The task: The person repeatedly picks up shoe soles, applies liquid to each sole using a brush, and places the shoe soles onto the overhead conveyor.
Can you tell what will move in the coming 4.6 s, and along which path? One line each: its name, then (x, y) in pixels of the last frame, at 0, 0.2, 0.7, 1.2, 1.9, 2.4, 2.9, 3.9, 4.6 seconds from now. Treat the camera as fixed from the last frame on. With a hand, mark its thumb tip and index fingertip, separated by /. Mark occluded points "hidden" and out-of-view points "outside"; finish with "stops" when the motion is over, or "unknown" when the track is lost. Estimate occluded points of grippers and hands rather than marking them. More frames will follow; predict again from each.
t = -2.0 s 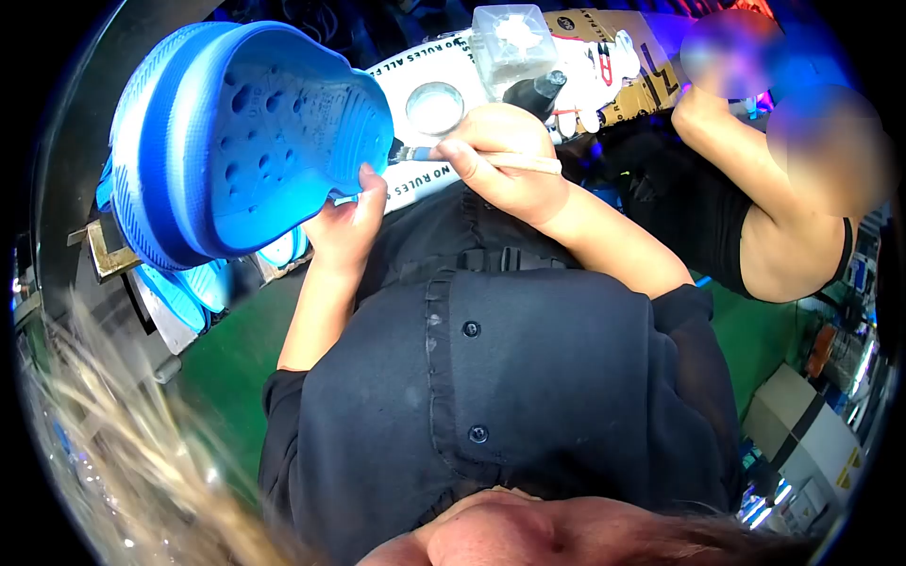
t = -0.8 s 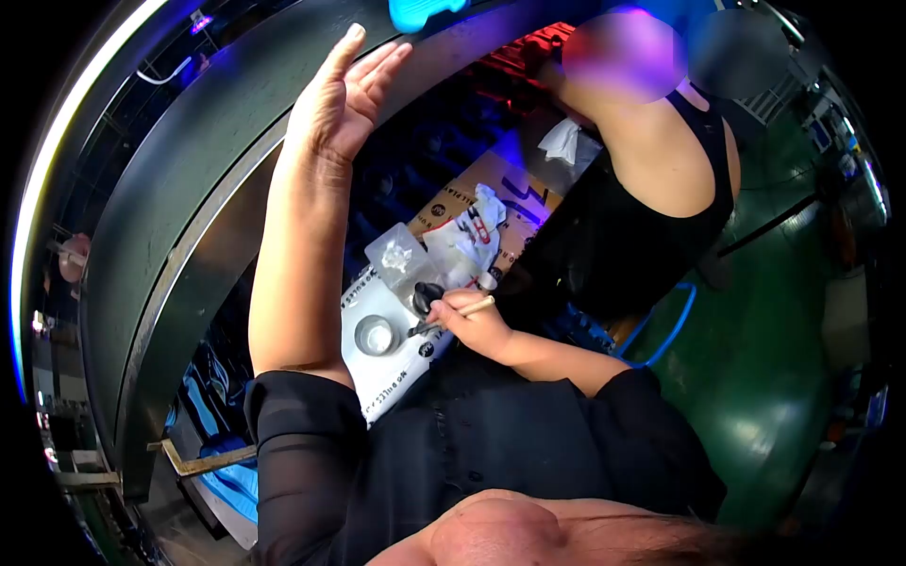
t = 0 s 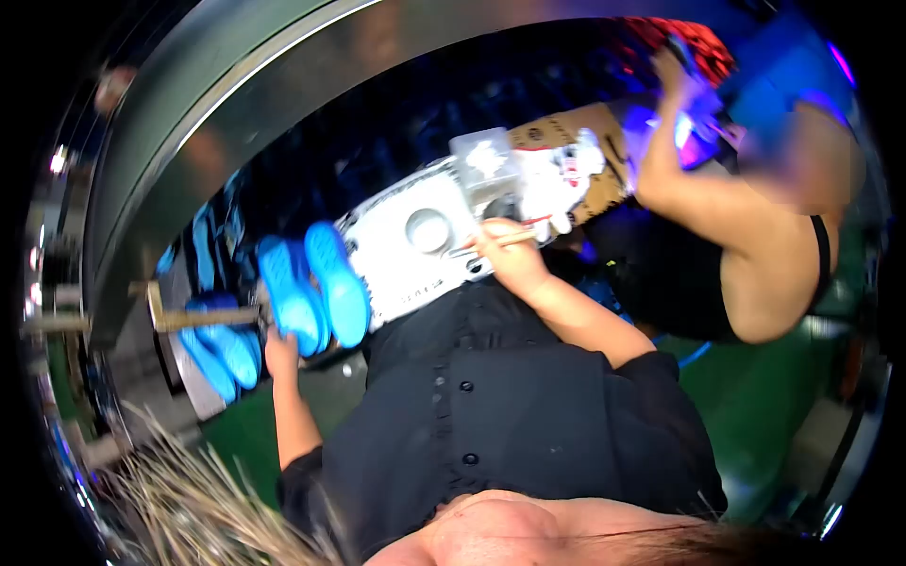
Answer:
small brush with pale handle: (495, 242) (488, 244) (470, 247) (462, 283) (465, 289) (471, 286) (476, 264) (557, 243) (461, 226)
blue shoe sole: (287, 291) (279, 284) (297, 262) (311, 221) (304, 220) (299, 221) (299, 215) hidden hidden
left hand: (289, 334)/(276, 325) (275, 321)/(282, 325) (342, 305)/(329, 287) (378, 283)/(355, 262) (378, 280)/(357, 262) (378, 274)/(351, 256) (369, 276)/(341, 256) (571, 23)/(583, 38) (331, 324)/(321, 322)
right hand: (476, 234)/(470, 246) (471, 230)/(467, 246) (455, 231)/(448, 245) (441, 279)/(444, 280) (441, 284)/(446, 281) (447, 282)/(450, 281) (455, 258)/(455, 263) (543, 229)/(534, 240) (443, 223)/(446, 224)

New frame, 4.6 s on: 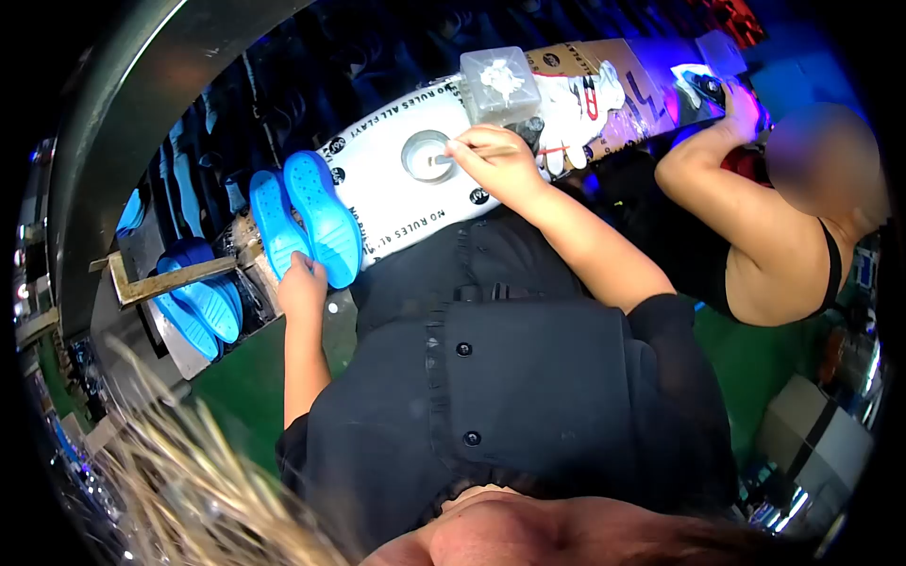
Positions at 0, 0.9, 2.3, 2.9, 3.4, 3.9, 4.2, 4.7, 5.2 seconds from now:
small brush with pale handle: (474, 153) (493, 144) (449, 217) (457, 216) (495, 202) (563, 175) (576, 179) (535, 175) (517, 187)
blue shoe sole: (324, 218) (277, 193) (269, 163) (272, 184) (253, 161) outside hidden hidden hidden
blue shoe sole: (279, 224) (279, 224) (279, 224) (279, 224) (279, 224) (279, 224) (279, 224) (279, 224) (259, 211)
left hand: (317, 266)/(305, 265) (324, 233)/(316, 215) (370, 222)/(344, 206) (369, 221)/(352, 206) (355, 211)/(330, 192) (636, 39)/outside unknown
right hand: (453, 149)/(455, 151) (484, 126)/(466, 140) (420, 214)/(428, 213) (424, 216)/(432, 215) (468, 184)/(466, 191) (544, 159)/(536, 170) (562, 162)/(553, 172) (519, 163)/(509, 176) (503, 173)/(492, 187)

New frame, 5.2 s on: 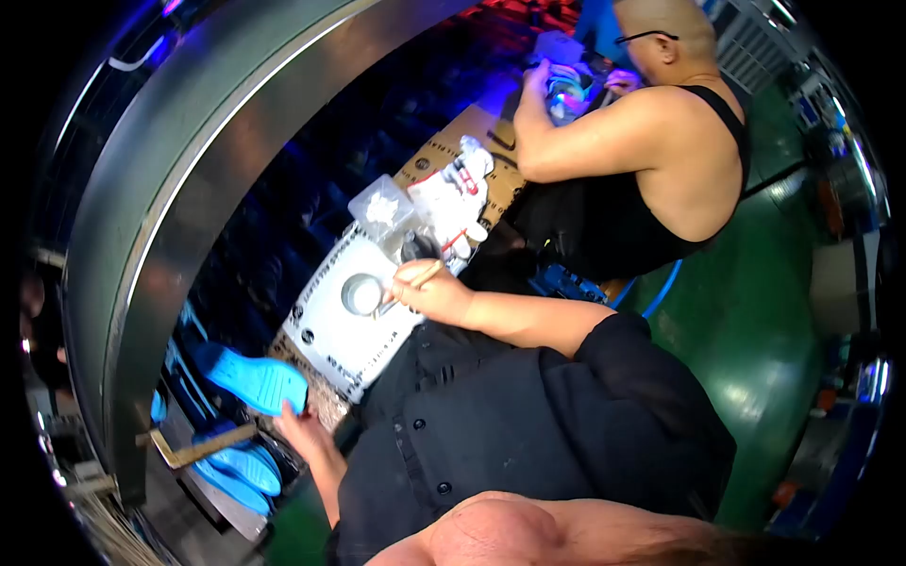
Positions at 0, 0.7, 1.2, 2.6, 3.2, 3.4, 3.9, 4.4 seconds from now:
small brush with pale handle: (408, 289) (374, 319) (374, 318) (445, 267) (506, 229) (509, 226) (505, 224) (498, 232)
blue shoe sole: (255, 379) (245, 322) (251, 325) (252, 266) outside stops
left hand: (283, 402)/(282, 398) (324, 354)/(300, 346) (329, 360)/(311, 354) (286, 354)/(260, 311) outside outside (260, 41)/(249, 42) (295, 62)/(300, 36)
right hand: (390, 285)/(392, 298) (354, 322)/(362, 325) (354, 326)/(362, 324) (423, 262)/(424, 274) (497, 219)/(489, 232) (501, 217)/(495, 229) (498, 215)/(493, 223) (488, 222)/(486, 232)

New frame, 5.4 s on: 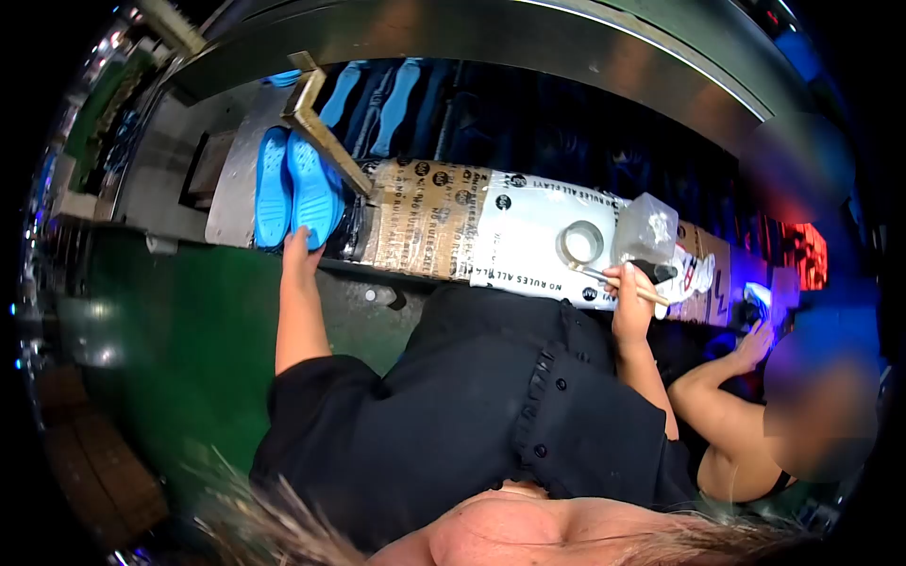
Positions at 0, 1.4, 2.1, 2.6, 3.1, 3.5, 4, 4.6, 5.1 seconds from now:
small brush with pale handle: (620, 284) (657, 299) (626, 308) (627, 305) (618, 306) (619, 304) (659, 314) (681, 326) (637, 293)
blue shoe sole: (314, 191) (486, 198) (535, 162) (540, 162) (520, 186) (515, 193) (585, 122) hidden hidden
left hand: (307, 229)/(302, 224) (506, 271)/(495, 238) (553, 268)/(546, 239) (553, 268)/(551, 247) (556, 265)/(557, 242) (559, 266)/(562, 242) (585, 240)/(578, 191) (825, 231)/(814, 210) (308, 223)/(287, 228)
right hand: (626, 267)/(609, 273) (667, 284)/(646, 286) (619, 296)/(616, 296) (615, 290)/(617, 295) (605, 293)/(608, 295) (608, 290)/(609, 294) (656, 297)/(651, 296) (687, 311)/(670, 312) (639, 277)/(623, 283)

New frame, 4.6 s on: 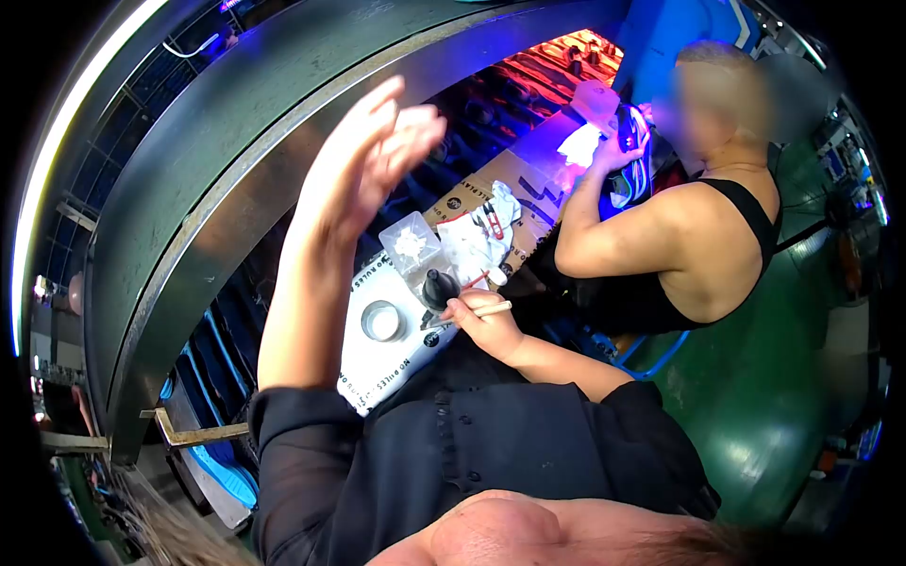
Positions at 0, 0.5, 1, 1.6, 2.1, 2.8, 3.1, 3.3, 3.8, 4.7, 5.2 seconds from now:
small brush with pale handle: (467, 314) (414, 333) (385, 342) (378, 355) (409, 340) (398, 339) (383, 369) (384, 373) (388, 368) (383, 375) (380, 376)
blue shoe sole: (226, 474) (226, 474) (224, 464) (294, 451) (273, 417) (256, 384) (264, 349) (258, 352) (257, 351) (250, 365) (247, 382)
blue shoe sole: hidden hidden (217, 445) (279, 418) (268, 391) (254, 414) stops
left hand: (387, 111)/(399, 91) (244, 480)/(244, 489) (247, 492)/(245, 490) (313, 498)/(298, 483) (286, 452)/(280, 453) (312, 401)/(294, 389) (328, 387)/(309, 373) (326, 389)/(307, 375) (328, 393)/(312, 380) stops
right hand: (452, 303)/(448, 315) (401, 322)/(402, 336) (370, 329)/(375, 344) (361, 348)/(366, 362) (392, 333)/(393, 345) (382, 333)/(379, 343) (365, 372)/(366, 372) (365, 373)/(367, 373) (369, 367)/(371, 367) (365, 373)/(369, 376) (362, 378)/(367, 378)

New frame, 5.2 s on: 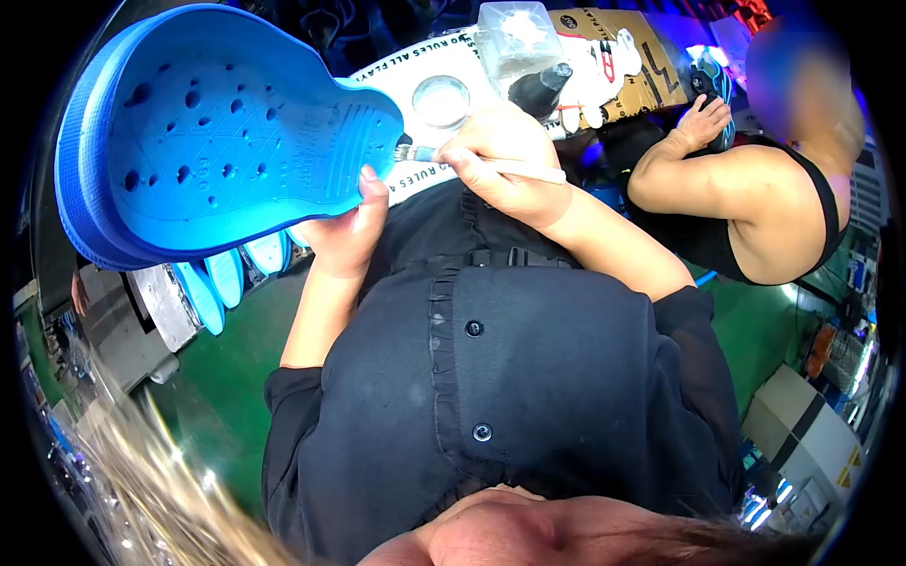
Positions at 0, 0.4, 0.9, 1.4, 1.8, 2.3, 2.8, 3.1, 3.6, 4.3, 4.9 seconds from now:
small brush with pale handle: (481, 163) (532, 154) (602, 138) (615, 142) (571, 124) (515, 117) (454, 107) (361, 95) (454, 120) (466, 103) (492, 96)
blue shoe sole: (229, 139) (228, 120) outside hidden hidden hidden hidden hidden hidden hidden hidden
blue shoe sole: (296, 169) (296, 169) (296, 169) (296, 169) (296, 169) (296, 169) (297, 148) (341, 124) (333, 118) (339, 114) (316, 142)
left hand: (367, 169)/(341, 149) (361, 162)/(332, 138) (511, 108)/(488, 33) unknown
right hand: (452, 157)/(454, 159) (508, 129)/(498, 143) (586, 113)/(572, 130) (614, 118)/(588, 130) (562, 97)/(534, 116) (505, 98)/(484, 105) (442, 112)/(425, 101) (336, 104)/(326, 88) (441, 115)/(417, 123) (484, 76)/(442, 98) (507, 64)/(465, 89)

